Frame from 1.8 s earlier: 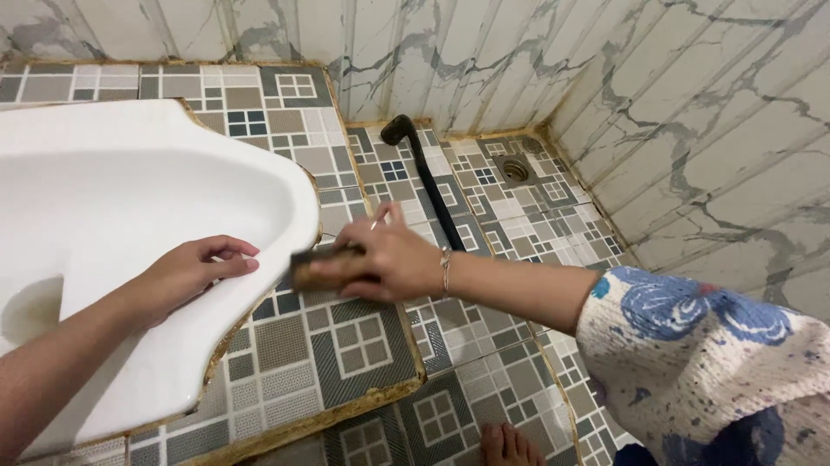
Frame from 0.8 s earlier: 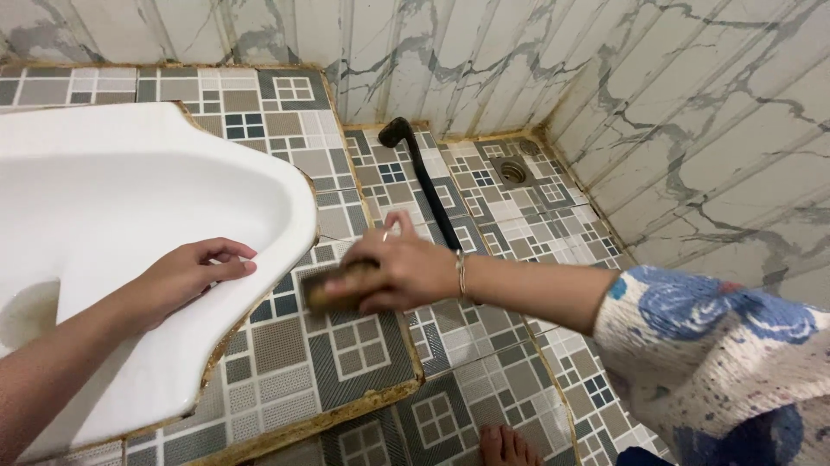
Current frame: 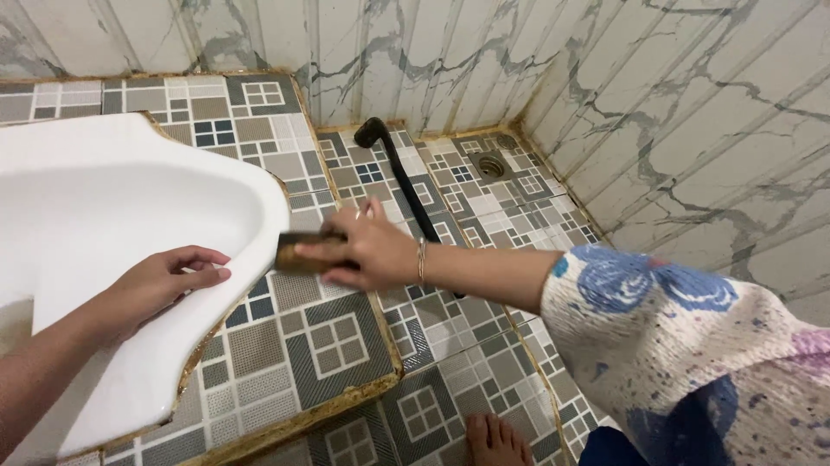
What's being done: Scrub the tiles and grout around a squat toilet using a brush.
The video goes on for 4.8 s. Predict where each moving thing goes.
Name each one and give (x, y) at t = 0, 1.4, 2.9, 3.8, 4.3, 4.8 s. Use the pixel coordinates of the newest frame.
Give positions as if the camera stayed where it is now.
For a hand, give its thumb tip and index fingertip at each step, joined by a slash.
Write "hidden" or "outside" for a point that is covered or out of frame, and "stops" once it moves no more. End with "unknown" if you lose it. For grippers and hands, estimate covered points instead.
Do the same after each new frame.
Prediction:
wooden scrub brush: (313, 252) (326, 249) (310, 201) (318, 193) (322, 190) (334, 202)
left hand: (231, 269)/(228, 271) (312, 275)/(308, 228) (300, 222)/(301, 192) (302, 213)/(308, 181) (295, 214)/(310, 177) (310, 214)/(293, 162)
right hand: (327, 286)/(293, 258) (335, 273)/(328, 245) (324, 220)/(316, 199) (330, 215)/(325, 184) (331, 213)/(326, 178) (330, 235)/(328, 173)

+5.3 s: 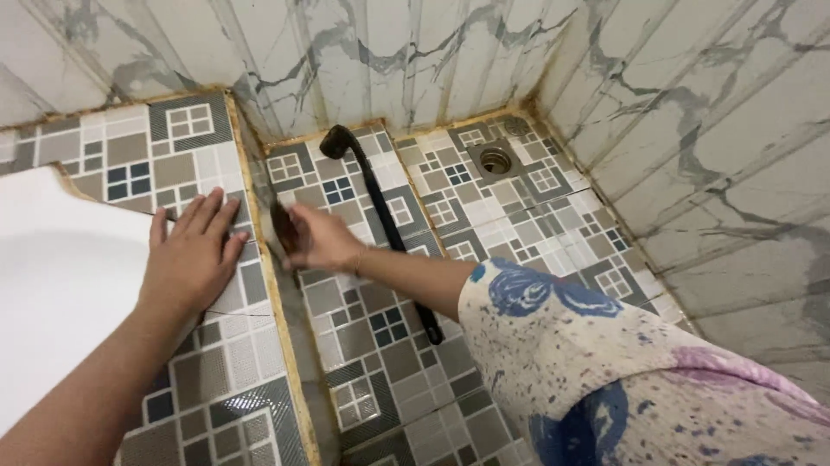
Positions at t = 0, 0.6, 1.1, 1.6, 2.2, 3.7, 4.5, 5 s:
wooden scrub brush: (285, 230) (260, 220) (272, 222) (292, 259) (301, 280) (303, 285) (299, 268) (281, 232)
left hand: (242, 235)/(234, 199) (230, 241)/(218, 205) (230, 241)/(217, 207) (233, 240)/(222, 205) (239, 242)/(227, 208) stops
right hand: (282, 272)/(281, 213) (259, 257)/(252, 198) (268, 243)/(267, 202) (287, 282)/(278, 244) (300, 303)/(290, 268) (297, 295)/(293, 286) (294, 288)/(288, 264) (271, 236)/(270, 197)

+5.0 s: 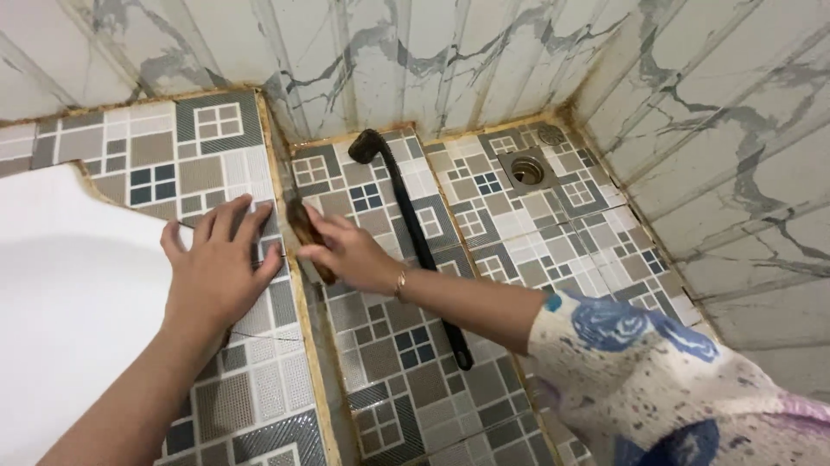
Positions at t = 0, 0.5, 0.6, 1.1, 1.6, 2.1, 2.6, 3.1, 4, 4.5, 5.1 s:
wooden scrub brush: (309, 239) (305, 188) (303, 197) (304, 166) (300, 154) (302, 160) (303, 166) (323, 215) (269, 100) (258, 96) (245, 106)
left hand: (273, 249)/(262, 208) (277, 243)/(266, 199) (278, 243)/(268, 195) (272, 229)/(277, 190) (271, 223)/(277, 182) (268, 217)/(275, 181) (268, 216)/(274, 178) (273, 217)/(276, 180) (270, 215)/(277, 178) (268, 211)/(274, 174) (269, 216)/(228, 144)
right hand: (299, 244)/(302, 200) (300, 179)/(300, 172) (306, 185)/(297, 182) (301, 148)/(304, 148) (298, 128)/(299, 140) (296, 131)/(304, 145) (297, 141)/(308, 162) (313, 190)/(316, 194) (261, 111)/(270, 81) (249, 104)/(261, 73) (244, 130)/(223, 99)

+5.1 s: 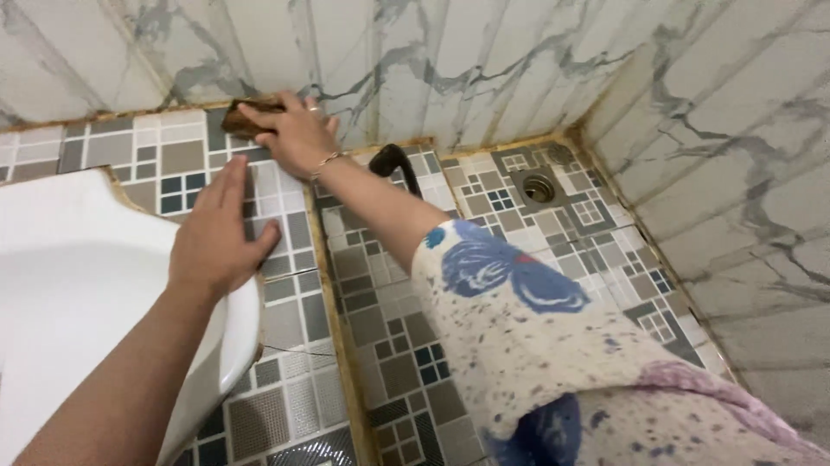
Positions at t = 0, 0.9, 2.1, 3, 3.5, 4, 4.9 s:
wooden scrub brush: (257, 118) (276, 198) (276, 142) (289, 160) (304, 243) (297, 187) (303, 165)
left hand: (277, 227)/(240, 155) (245, 206)/(226, 141) (246, 208)/(239, 152) (242, 204)/(247, 161) stops
right hand: (255, 141)/(235, 110) (296, 229)/(272, 195) (277, 168)/(269, 128) (285, 183)/(281, 148) (313, 281)/(293, 233) (294, 217)/(289, 182) (302, 180)/(302, 150)

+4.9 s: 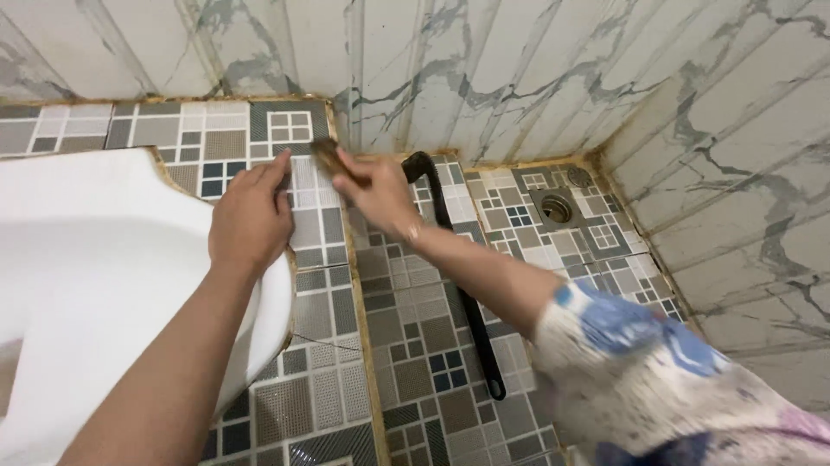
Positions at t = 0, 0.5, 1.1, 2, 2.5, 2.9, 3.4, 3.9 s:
wooden scrub brush: (337, 164) (324, 114) (330, 115) (340, 199) (358, 215) (343, 197) (355, 214) (353, 247)
left hand: (281, 196)/(285, 152) (283, 197)/(282, 153) (289, 200)/(285, 157) (289, 200)/(287, 159) (287, 194)/(291, 152) (286, 190)/(293, 155) (292, 192)/(296, 157) (273, 207)/(288, 175)
right hand: (335, 178)/(338, 150) (321, 129)/(332, 126) (330, 130)/(337, 110) (334, 221)/(335, 182) (356, 245)/(354, 207) (340, 220)/(338, 183) (353, 245)/(348, 210) (352, 281)/(338, 241)

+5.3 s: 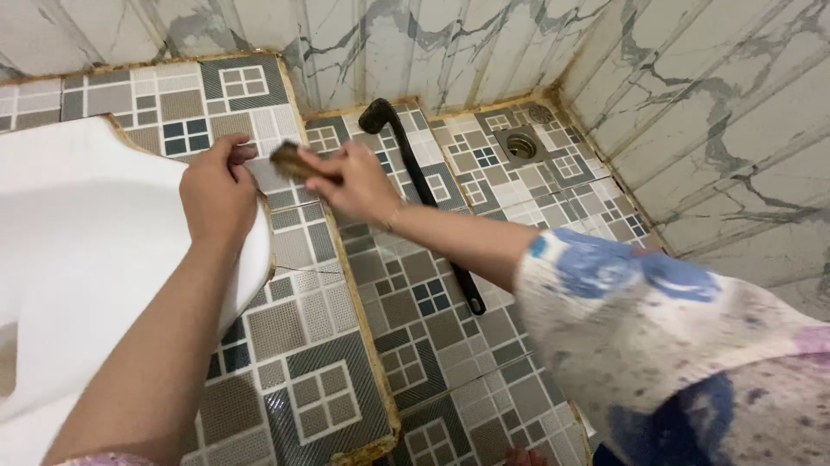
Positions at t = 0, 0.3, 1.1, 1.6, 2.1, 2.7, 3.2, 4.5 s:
wooden scrub brush: (303, 167) (327, 174) (338, 225) (314, 187) (306, 148) (301, 163) (331, 226) (291, 131)
right hand: (307, 198)/(298, 168) (323, 194)/(323, 171) (339, 249)/(323, 209) (313, 215)/(302, 173) (301, 169)/(302, 133) (298, 186)/(292, 150) (332, 259)/(315, 220) (290, 149)/(290, 118)

